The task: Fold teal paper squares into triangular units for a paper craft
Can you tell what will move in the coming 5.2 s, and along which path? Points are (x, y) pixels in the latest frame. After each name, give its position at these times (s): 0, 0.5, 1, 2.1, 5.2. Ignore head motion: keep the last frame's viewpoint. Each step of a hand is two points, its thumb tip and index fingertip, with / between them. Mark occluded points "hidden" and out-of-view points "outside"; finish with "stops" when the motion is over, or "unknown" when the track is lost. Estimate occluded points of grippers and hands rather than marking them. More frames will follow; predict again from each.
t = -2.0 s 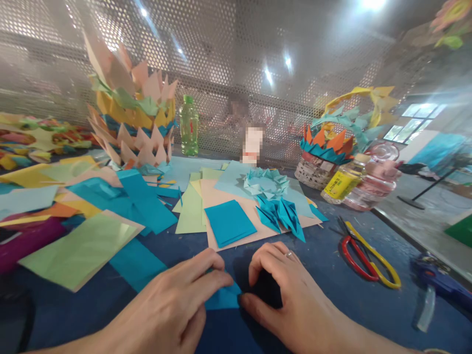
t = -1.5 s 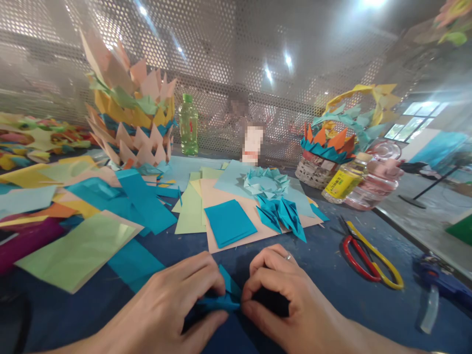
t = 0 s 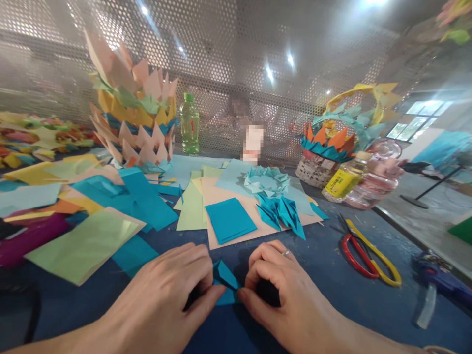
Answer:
left hand: (214, 276)/(202, 301) (212, 278)/(202, 300) (201, 278)/(235, 266) (208, 289)/(229, 290) unknown
right hand: (244, 289)/(250, 296) (244, 289)/(250, 296) (248, 291)/(236, 281) (250, 293)/(250, 304) (251, 288)/(261, 307)

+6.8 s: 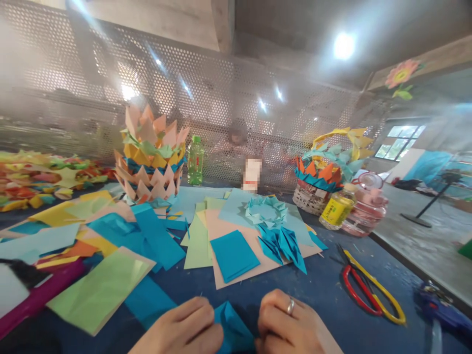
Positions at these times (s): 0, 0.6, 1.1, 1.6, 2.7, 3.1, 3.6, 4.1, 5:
partly folded teal paper: (232, 329) (233, 328) (237, 329) (233, 335) (242, 312) (240, 315) (242, 319) (242, 320) (238, 323)
right hand: (258, 326)/(270, 352) (263, 326)/(274, 353) (264, 302)/(251, 308) (235, 324)/(242, 321) (248, 321)/(247, 292) (246, 328)/(244, 293) (246, 334)/(241, 302) stops

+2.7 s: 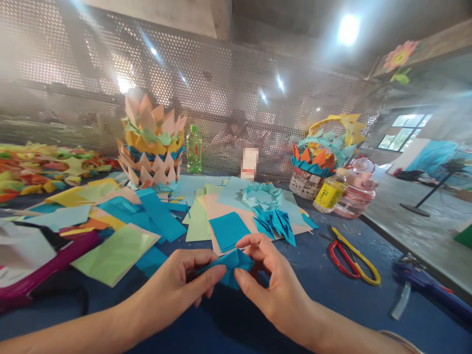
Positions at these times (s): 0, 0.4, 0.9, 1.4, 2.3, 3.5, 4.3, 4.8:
partly folded teal paper: (232, 266) (230, 269) (232, 272) (232, 273) (229, 274) (229, 265) (222, 275) (227, 286)
left hand: (229, 265)/(213, 290) (227, 263)/(213, 286) (224, 268)/(212, 292) (226, 266)/(213, 290) (227, 266)/(212, 291) (225, 261)/(211, 285) (213, 276)/(222, 271) (215, 296)/(226, 299)
right hand: (237, 272)/(236, 252) (235, 278)/(234, 253) (235, 282)/(231, 259) (235, 282)/(231, 259) (236, 282)/(229, 259) (237, 276)/(236, 248) (238, 285)/(230, 294) (235, 295)/(232, 294)

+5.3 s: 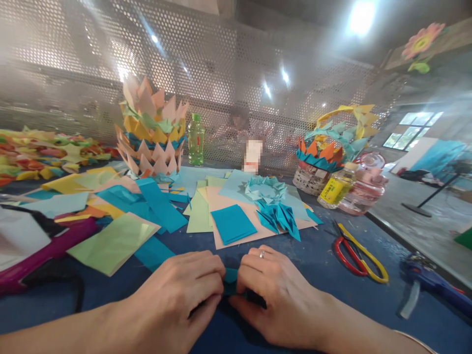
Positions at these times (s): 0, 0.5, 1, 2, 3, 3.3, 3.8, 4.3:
partly folded teal paper: (230, 280) (232, 282) (235, 286) (235, 289) (235, 283) stops
left hand: (220, 284)/(216, 310) (222, 285)/(222, 307) (227, 289)/(231, 306) (223, 293)/(228, 311) (228, 281)/(225, 302) (225, 280)/(225, 299) (223, 278)/(227, 292) (222, 280)/(235, 298)
right hand: (235, 296)/(244, 298) (240, 293)/(245, 298) (245, 292)/(249, 305) (244, 299)/(252, 311) (246, 293)/(251, 303) (246, 294)/(250, 300) (248, 295)/(245, 283) (245, 294)/(239, 279)

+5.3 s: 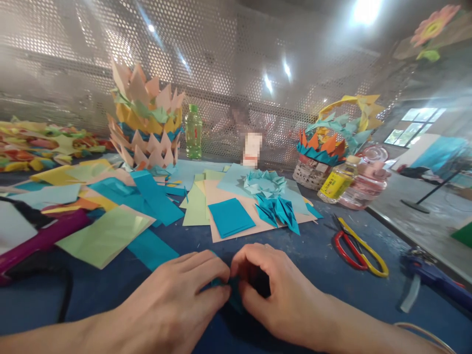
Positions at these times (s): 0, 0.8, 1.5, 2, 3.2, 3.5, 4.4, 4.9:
left hand: (211, 290)/(226, 312) (224, 315)/(235, 324) (223, 334)/(231, 331) (235, 323)/(240, 318) (237, 333)/(233, 311) (230, 323)/(231, 318) (227, 331)/(237, 315) (233, 333)/(238, 317)
right hand: (247, 288)/(234, 284) (248, 309)/(244, 322) (236, 304)/(240, 305) (233, 302)/(240, 296) (235, 298)/(244, 300) (236, 297)/(244, 298) stops

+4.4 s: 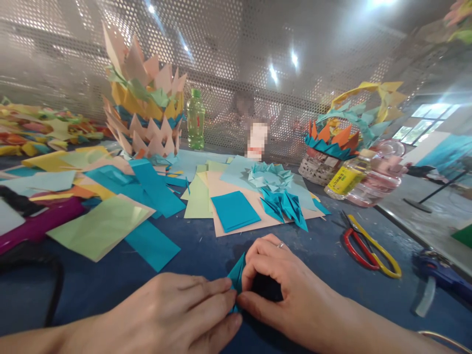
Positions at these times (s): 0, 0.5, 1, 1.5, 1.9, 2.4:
left hand: (234, 340)/(244, 318) (241, 342)/(245, 321) (227, 331)/(244, 321) (223, 336)/(243, 328) outside/(237, 340) outside/(237, 333)
right hand: (239, 296)/(247, 298) (240, 294)/(248, 296) (248, 296)/(245, 306) (253, 298)/(248, 308) (243, 303)/(245, 305) (241, 300)/(245, 303)

